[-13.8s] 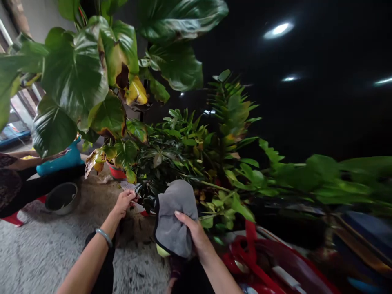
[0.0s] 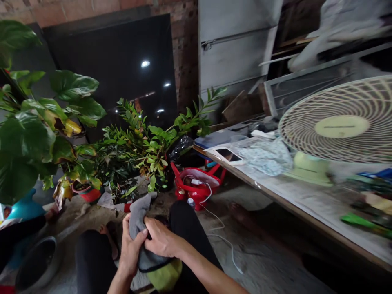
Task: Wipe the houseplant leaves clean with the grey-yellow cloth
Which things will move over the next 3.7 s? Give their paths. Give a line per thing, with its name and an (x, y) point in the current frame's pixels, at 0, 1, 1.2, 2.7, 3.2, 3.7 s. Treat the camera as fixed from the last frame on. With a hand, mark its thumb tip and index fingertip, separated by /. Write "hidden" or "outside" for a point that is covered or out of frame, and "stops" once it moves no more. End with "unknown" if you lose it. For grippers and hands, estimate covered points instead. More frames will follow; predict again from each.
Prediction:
grey-yellow cloth: (153, 249) (132, 224) (128, 221) (116, 160) (117, 160) (109, 161)
left hand: (144, 227)/(136, 214) (122, 216)/(120, 210) (120, 212)/(115, 207) (116, 154)/(111, 145) (115, 156)/(111, 146) (105, 159)/(100, 149)
right hand: (145, 241)/(136, 229) (153, 162)/(146, 170) (151, 156)/(146, 162) (142, 166)/(143, 166) (144, 168)/(146, 168) (144, 167)/(147, 167)

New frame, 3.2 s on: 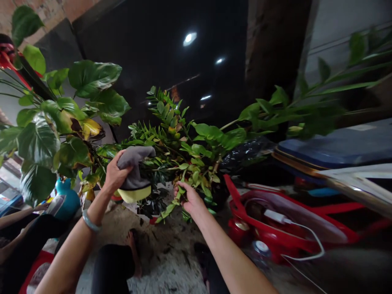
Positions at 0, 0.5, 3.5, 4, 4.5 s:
grey-yellow cloth: (135, 173) (124, 174) (130, 188) (108, 199) (111, 198)
left hand: (133, 168)/(129, 153) (120, 171)/(115, 156) (123, 180)/(122, 164) (103, 190)/(101, 176) (110, 190)/(108, 176)

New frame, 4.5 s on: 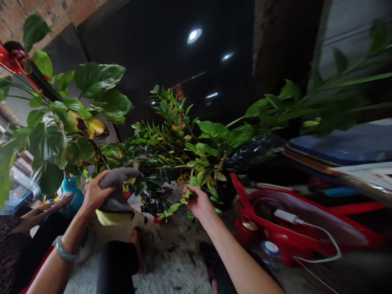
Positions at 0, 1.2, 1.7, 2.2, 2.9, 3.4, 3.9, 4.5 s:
grey-yellow cloth: (116, 194) (141, 158) (125, 161) (113, 180) (115, 173) (118, 163) (126, 157) (143, 159)
left hand: (115, 187)/(113, 172) (139, 158)/(137, 143) (121, 160)/(117, 145) (106, 174)/(102, 161) (112, 173)/(107, 163) (114, 163)/(107, 154) (123, 155)/(116, 143) (141, 160)/(138, 147)

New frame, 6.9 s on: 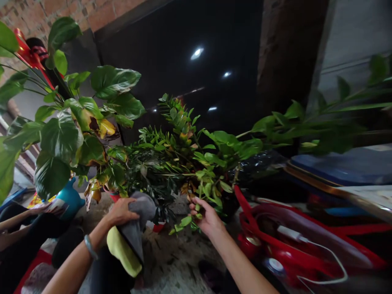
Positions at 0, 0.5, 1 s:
grey-yellow cloth: (130, 233) (133, 188) (142, 172)
left hand: (135, 214)/(136, 200) (132, 175)/(132, 165) (145, 162)/(145, 152)

